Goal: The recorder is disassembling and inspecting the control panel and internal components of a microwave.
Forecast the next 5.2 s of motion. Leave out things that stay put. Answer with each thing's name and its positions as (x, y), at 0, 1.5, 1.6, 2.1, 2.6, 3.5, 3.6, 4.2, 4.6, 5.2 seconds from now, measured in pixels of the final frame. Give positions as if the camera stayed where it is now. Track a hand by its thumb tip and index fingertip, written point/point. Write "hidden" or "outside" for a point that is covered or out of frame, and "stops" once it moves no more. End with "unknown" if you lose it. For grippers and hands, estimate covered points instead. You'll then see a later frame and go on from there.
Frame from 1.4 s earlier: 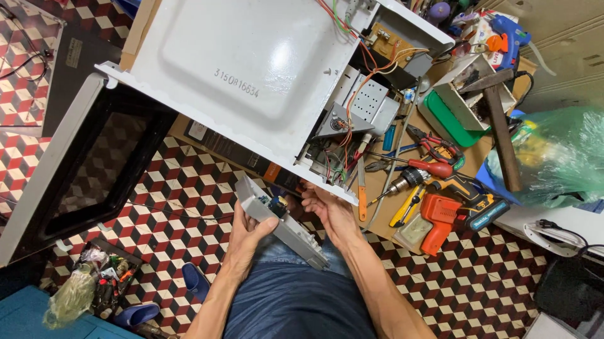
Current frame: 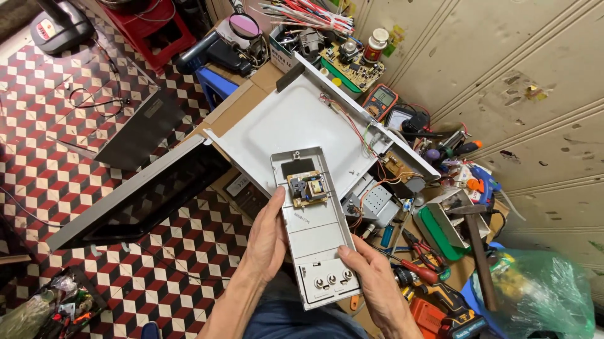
microwave control panel: (314, 226) (309, 166) (312, 166) (308, 160) (309, 158) (307, 156) (308, 157) (307, 167) (309, 167) (299, 172)
left hand: (280, 191)/(306, 193) (298, 168)/(301, 160) (299, 180)/(304, 171) (299, 177)/(306, 173) (299, 172)/(299, 173) (295, 167)/(302, 162) (295, 167)/(303, 162) (293, 172)/(294, 174) (296, 177)/(296, 178) (277, 121)/(302, 129)
right hand: (342, 250)/(329, 239) (321, 199)/(327, 188) (324, 198)/(328, 188) (334, 194)/(331, 185) (332, 188)/(329, 180) (326, 186)/(325, 178) (327, 186)/(326, 179) (328, 191)/(322, 184) (322, 173)/(337, 162) (318, 182)/(331, 170)

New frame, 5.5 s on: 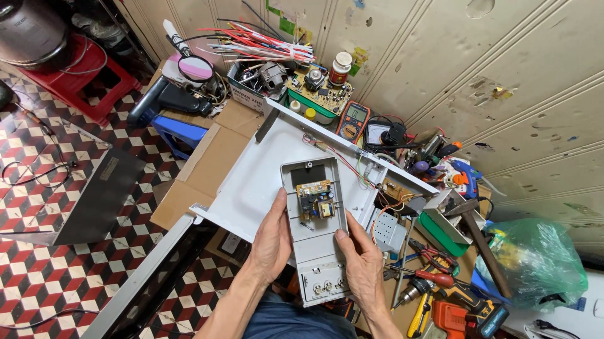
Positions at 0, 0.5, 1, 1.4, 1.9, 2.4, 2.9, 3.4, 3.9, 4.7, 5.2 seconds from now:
microwave control panel: (318, 231) (314, 232) (314, 234) (326, 239) (325, 240) (323, 246) (336, 227) stops
left hand: (280, 192)/(306, 186) (274, 194)/(305, 190) (275, 201)/(308, 199) (287, 216)/(313, 207) (287, 207)/(311, 201) (291, 208)/(319, 206) (318, 201)/(332, 203) (319, 200)/(319, 198) stops
right hand: (338, 233)/(344, 212) (336, 239)/(342, 214) (336, 243)/(343, 218) (347, 249)/(355, 228) (347, 247)/(355, 225) (341, 241)/(341, 222) (367, 244)/(352, 246) (352, 252)/(349, 233) (351, 256)/(352, 234) stops

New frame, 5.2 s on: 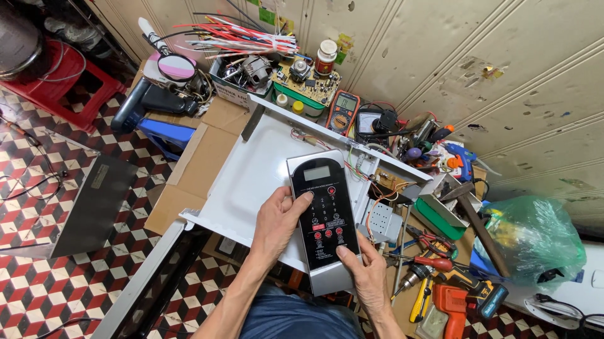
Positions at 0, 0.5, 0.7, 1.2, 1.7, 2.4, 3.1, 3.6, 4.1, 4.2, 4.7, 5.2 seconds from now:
microwave control panel: (325, 221) (324, 221) (322, 221) (321, 228) (324, 227) (327, 222) (327, 222) (323, 224) (323, 223) (322, 223) (303, 220) (316, 210)
left hand: (308, 197)/(307, 192) (308, 194)/(305, 192) (306, 193)/(306, 192) (299, 202)/(302, 199) (303, 210)/(304, 192) (319, 236)/(297, 191) (312, 235)/(298, 192) (326, 234)/(295, 190) (324, 233)/(310, 188) (329, 228)/(312, 186) (279, 198)/(323, 200) (279, 200)/(307, 198)
right hand: (340, 250)/(341, 228) (339, 249)/(341, 227) (340, 247)/(341, 226) (340, 187)/(334, 179) (331, 196)/(330, 180) (339, 189)/(339, 176) (341, 189)/(342, 175) (355, 213)/(344, 201) (352, 218)/(340, 202) (361, 217)/(347, 200) (371, 217)/(364, 202) (339, 237)/(347, 209)

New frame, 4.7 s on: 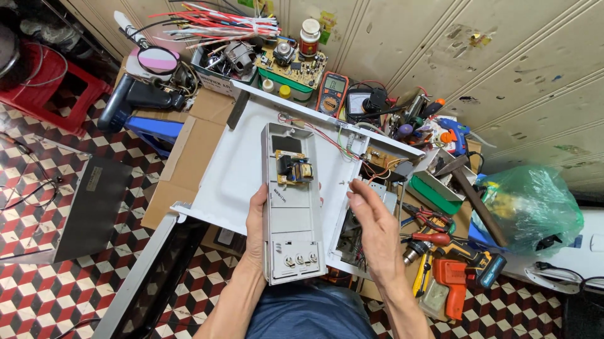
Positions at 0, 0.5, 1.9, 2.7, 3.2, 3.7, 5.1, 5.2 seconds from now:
microwave control panel: (293, 203) (307, 193) (309, 188) (300, 191) (302, 188) (285, 172) (295, 167) (295, 167)
left hand: (266, 182)/(312, 182) (268, 184)/(297, 181) (297, 201)/(291, 180) (294, 189)/(300, 183) (297, 188)/(291, 174) (248, 151)/(298, 150) (290, 214)/(262, 155) (290, 213)/(263, 156)
right hand: (362, 196)/(355, 182) (331, 219)/(339, 190) (335, 215)/(342, 188) (326, 214)/(331, 187) (328, 212)/(330, 188) (292, 237)/(300, 207) (308, 213)/(313, 185) (308, 213)/(313, 185)

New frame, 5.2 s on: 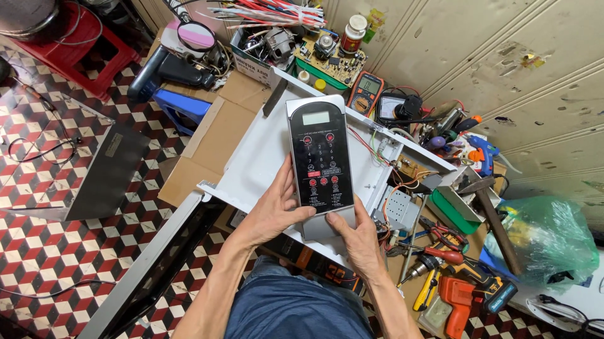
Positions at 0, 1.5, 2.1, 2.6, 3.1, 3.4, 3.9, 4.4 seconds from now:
left hand: (313, 213)/(291, 152) (313, 200)/(296, 150) (316, 207)/(295, 151) (316, 202)/(297, 153) (313, 187)/(295, 154) stops

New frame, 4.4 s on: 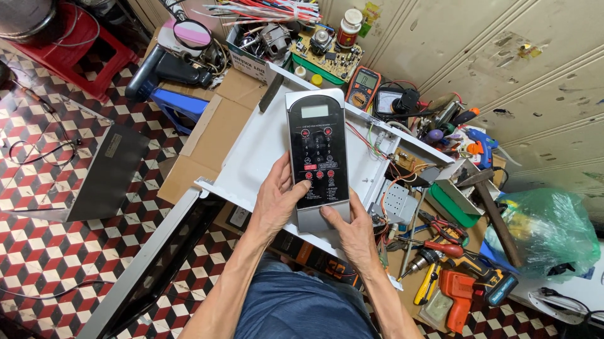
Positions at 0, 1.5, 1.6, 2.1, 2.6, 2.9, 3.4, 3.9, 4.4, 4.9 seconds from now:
microwave control panel: (318, 160) (322, 174) (320, 175) (313, 181) (316, 180) (317, 182) (317, 183) (315, 183) (318, 163) (317, 161)
left hand: (307, 184)/(292, 150) (312, 180)/(300, 159) (307, 171)/(295, 157) (295, 130)/(280, 123) (304, 139)/(285, 122) (287, 131)/(294, 123) (287, 132)/(291, 126) (298, 127)/(287, 121) (285, 122)/(282, 119) (278, 125)/(282, 119)
right hand: (322, 209)/(333, 182) (339, 201)/(346, 179) (340, 204)/(346, 182) (337, 209)/(343, 187) (337, 210)/(343, 187) (341, 209)/(342, 189) (341, 207)/(340, 188) (330, 208)/(342, 184) (307, 215)/(340, 167) (313, 210)/(339, 180)

